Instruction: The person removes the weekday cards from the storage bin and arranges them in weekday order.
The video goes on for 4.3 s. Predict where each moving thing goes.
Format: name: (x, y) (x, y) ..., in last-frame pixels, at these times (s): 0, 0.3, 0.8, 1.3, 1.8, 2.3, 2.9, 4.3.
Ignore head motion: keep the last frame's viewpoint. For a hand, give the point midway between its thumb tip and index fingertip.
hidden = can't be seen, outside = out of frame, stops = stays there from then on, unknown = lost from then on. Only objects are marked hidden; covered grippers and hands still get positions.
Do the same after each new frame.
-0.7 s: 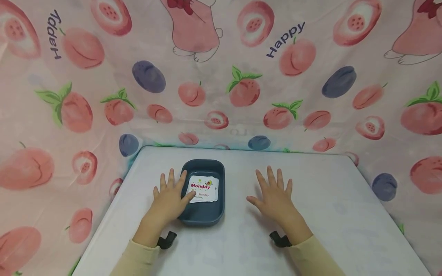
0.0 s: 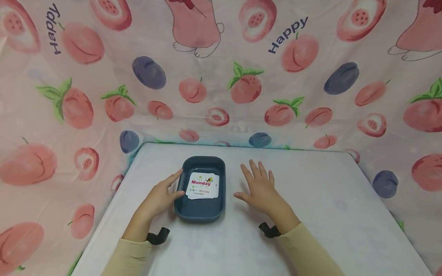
left hand: (185, 181) (183, 182) (183, 185) (183, 189) stops
right hand: (239, 179) (230, 179) (216, 179) (205, 180) (199, 180) stops

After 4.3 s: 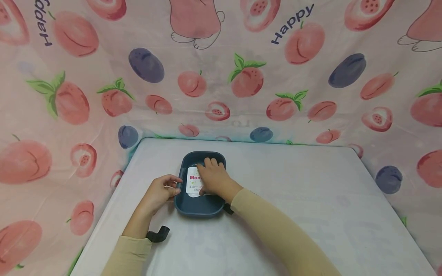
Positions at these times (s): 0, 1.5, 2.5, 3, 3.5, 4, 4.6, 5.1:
Monday card: (198, 181) (201, 178) (201, 176) (209, 171) (219, 168) (232, 165) (244, 167) (241, 172)
right hand: (199, 179) (206, 168) (209, 165) (216, 160) (226, 156) (240, 154) (251, 158) (248, 162)

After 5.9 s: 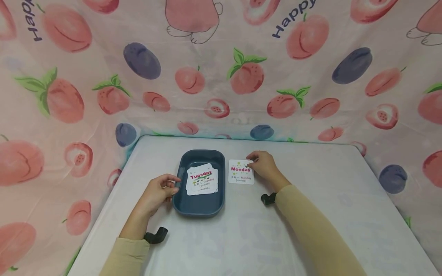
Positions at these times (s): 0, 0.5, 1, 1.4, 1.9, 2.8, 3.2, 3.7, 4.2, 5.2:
right hand: (248, 162) (249, 162) (254, 157) (251, 152) (237, 154) (209, 167) (202, 173) (199, 175) stops

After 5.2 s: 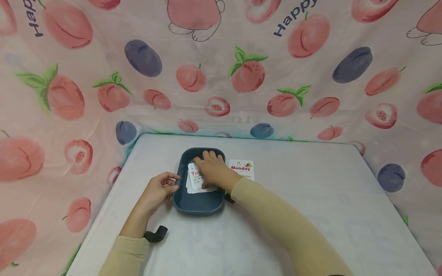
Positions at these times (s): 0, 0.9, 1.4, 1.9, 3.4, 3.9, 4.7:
Tuesday card: (200, 176) (202, 176) (204, 175) (204, 177) (241, 160) (260, 166) (268, 172)
right hand: (198, 174) (202, 168) (208, 165) (210, 163) (250, 148) (269, 154) (276, 162)

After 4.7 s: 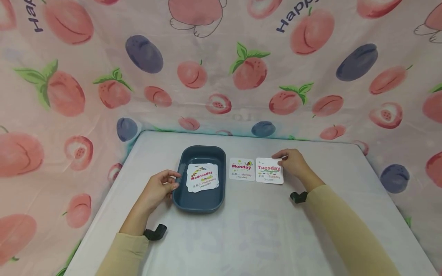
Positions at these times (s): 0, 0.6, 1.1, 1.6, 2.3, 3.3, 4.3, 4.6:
right hand: (277, 161) (276, 162) (276, 161) (269, 155) (236, 162) (205, 171) (198, 176) (198, 177)

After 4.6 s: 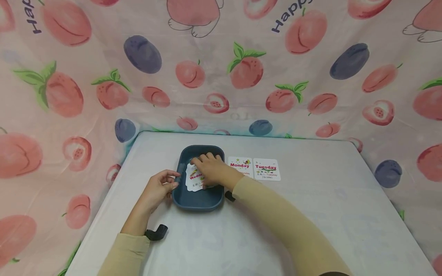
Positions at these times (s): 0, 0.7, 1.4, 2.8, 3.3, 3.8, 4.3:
right hand: (197, 176) (198, 176) (198, 175) (200, 170) (206, 168) (205, 167) (206, 164)

